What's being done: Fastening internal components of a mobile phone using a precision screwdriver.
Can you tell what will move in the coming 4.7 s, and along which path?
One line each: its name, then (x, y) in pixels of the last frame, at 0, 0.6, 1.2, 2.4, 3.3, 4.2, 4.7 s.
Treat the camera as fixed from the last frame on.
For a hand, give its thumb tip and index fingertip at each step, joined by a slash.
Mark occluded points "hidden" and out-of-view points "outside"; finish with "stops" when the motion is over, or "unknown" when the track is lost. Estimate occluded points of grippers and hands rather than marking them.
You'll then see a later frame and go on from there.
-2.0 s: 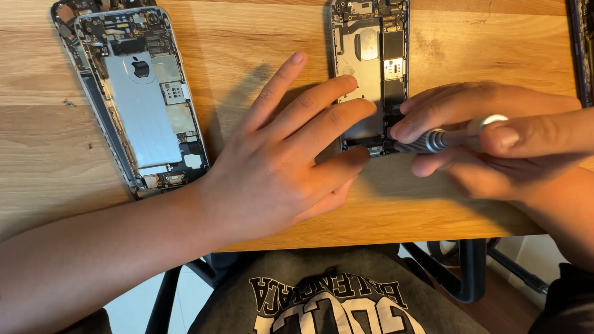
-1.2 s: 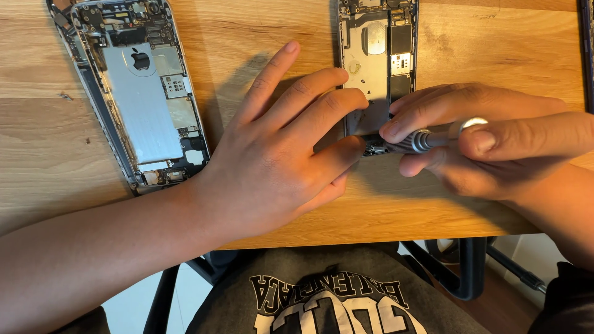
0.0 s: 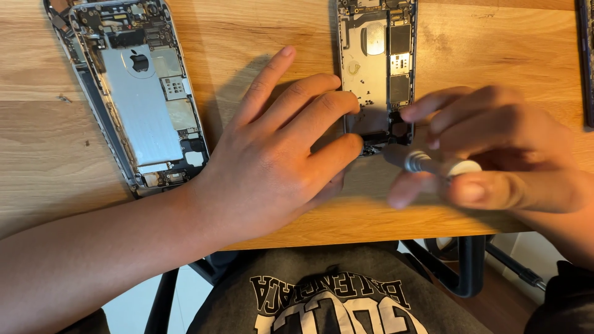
silver precision screwdriver: (420, 161) (419, 156) (426, 150) (425, 154) (424, 147) (416, 175) (415, 171)
left hand: (344, 135)/(345, 146) (345, 149)/(341, 143) (350, 148)/(338, 149) (345, 152)/(341, 144) (349, 141)/(339, 148) (337, 127)/(337, 140) (343, 129)/(341, 137)
right hand: (404, 198)/(455, 186) (464, 180)/(399, 144) (474, 157)/(401, 142) (477, 163)/(406, 145) (473, 152)/(406, 140) (443, 212)/(390, 166) (448, 207)/(398, 154)

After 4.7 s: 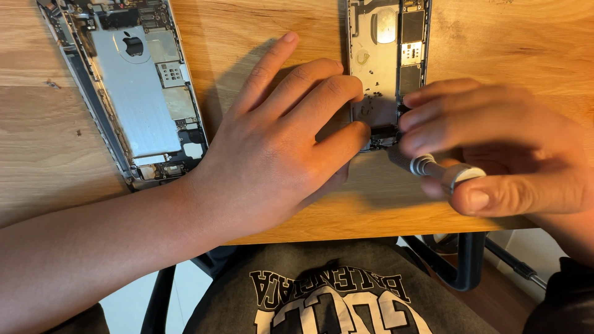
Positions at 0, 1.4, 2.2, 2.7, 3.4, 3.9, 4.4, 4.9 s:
silver precision screwdriver: (427, 166) (499, 62) (491, 61) (477, 85) (479, 88) (480, 89) (456, 135) (453, 136)
left hand: (351, 121)/(350, 129) (345, 141)/(353, 136) (364, 124)/(359, 116) (369, 126)/(363, 124) (376, 120)/(372, 125) (378, 121)/(373, 125) (380, 150)/(360, 147) (373, 145)/(358, 146)
right hand: (461, 205)/(408, 149) (472, 70)/outside (457, 88)/(510, 15) (439, 112)/(456, 86) (441, 112)/(473, 82) (442, 112)/(472, 78) (510, 136)/(434, 127) (453, 168)/(477, 133)

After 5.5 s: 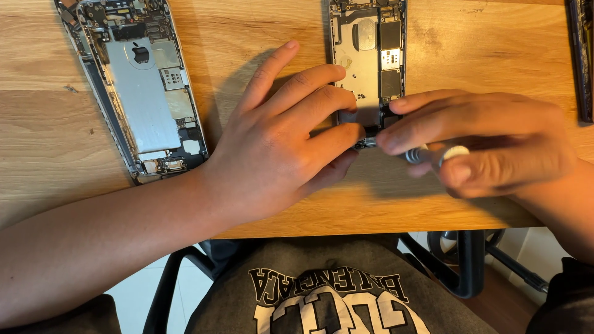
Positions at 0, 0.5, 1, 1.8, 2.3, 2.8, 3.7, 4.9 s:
silver precision screwdriver: (420, 154) (422, 151) (422, 151) (421, 144) (421, 143) (418, 140) (420, 147) (417, 150)
right hand: (449, 192)/(404, 150) (414, 161)/(450, 158) (440, 169)/(426, 156) (447, 168)/(437, 142) (463, 171)/(442, 157) (453, 152)/(396, 133) (401, 170)/(468, 148) (440, 191)/(422, 168)

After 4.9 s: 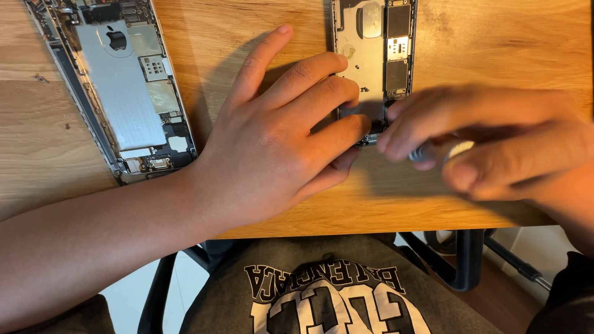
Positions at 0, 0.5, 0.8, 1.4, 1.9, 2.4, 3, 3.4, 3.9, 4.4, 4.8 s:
silver precision screwdriver: (423, 153) (425, 148) (426, 158) (423, 137) (425, 135) (423, 138) (404, 142) (422, 121) (424, 122) (423, 129) (414, 126)
left hand: (353, 147)/(346, 130) (360, 148)/(348, 130) (352, 151)/(350, 130) (360, 136)/(340, 138) (360, 135)/(340, 136) (358, 134)/(341, 136) (355, 139)/(352, 132) (349, 132)/(350, 129) (350, 129)/(348, 130) (350, 128)/(350, 128) (355, 136)/(353, 127)
right hand: (447, 198)/(429, 174) (441, 182)/(469, 160) (472, 205)/(453, 189) (441, 158)/(449, 152) (448, 156)/(457, 139) (437, 160)/(454, 145) (432, 148)/(421, 162) (439, 132)/(459, 98) (439, 134)/(461, 107) (452, 147)/(463, 121) (402, 150)/(445, 125)

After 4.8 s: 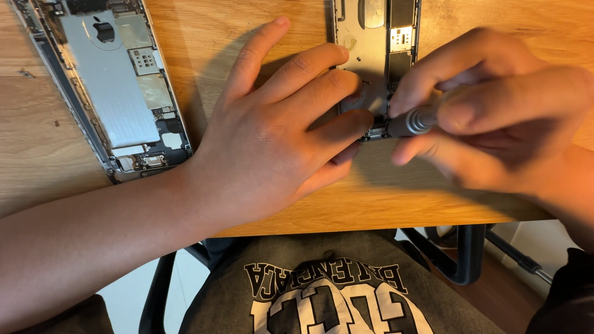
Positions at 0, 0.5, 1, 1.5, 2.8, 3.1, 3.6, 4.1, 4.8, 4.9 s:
silver precision screwdriver: (420, 121) (426, 118) (427, 118) (425, 100) (427, 101) (428, 94) (462, 72) (455, 81) (457, 85) (458, 86)
left hand: (357, 132)/(355, 123) (355, 125)/(351, 125) (351, 121)/(352, 126) (354, 111)/(340, 124) (353, 111)/(344, 123) (352, 111)/(346, 121) (364, 126)/(355, 127) (379, 123)/(356, 145) (379, 133)/(362, 144) (379, 133)/(363, 143)
right hand: (407, 146)/(454, 119) (452, 121)/(479, 98) (448, 131)/(477, 101) (433, 121)/(472, 62) (433, 119)/(480, 70) (429, 114)/(480, 60) (448, 99)/(480, 7) (443, 114)/(521, 11) (441, 117)/(526, 29) (441, 118)/(527, 29)

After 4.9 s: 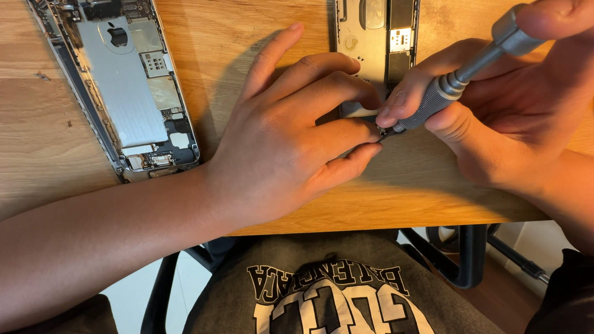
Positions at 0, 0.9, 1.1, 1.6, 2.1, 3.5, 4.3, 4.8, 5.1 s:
silver precision screwdriver: (451, 85) outside outside outside outside outside (457, 24) (415, 52) (436, 46)
left hand: (378, 132)/(363, 142) (353, 147)/(357, 124) (350, 146)/(353, 129) (347, 141)/(347, 130) (347, 140)/(349, 130) (347, 140)/(350, 131) (346, 136)/(355, 115) (330, 122)/(334, 121) (344, 123)/(338, 106)
right hand: (437, 116)/(512, 33) outside outside outside outside outside (435, 55)/outside (405, 88)/(469, 1) (420, 76)/outside

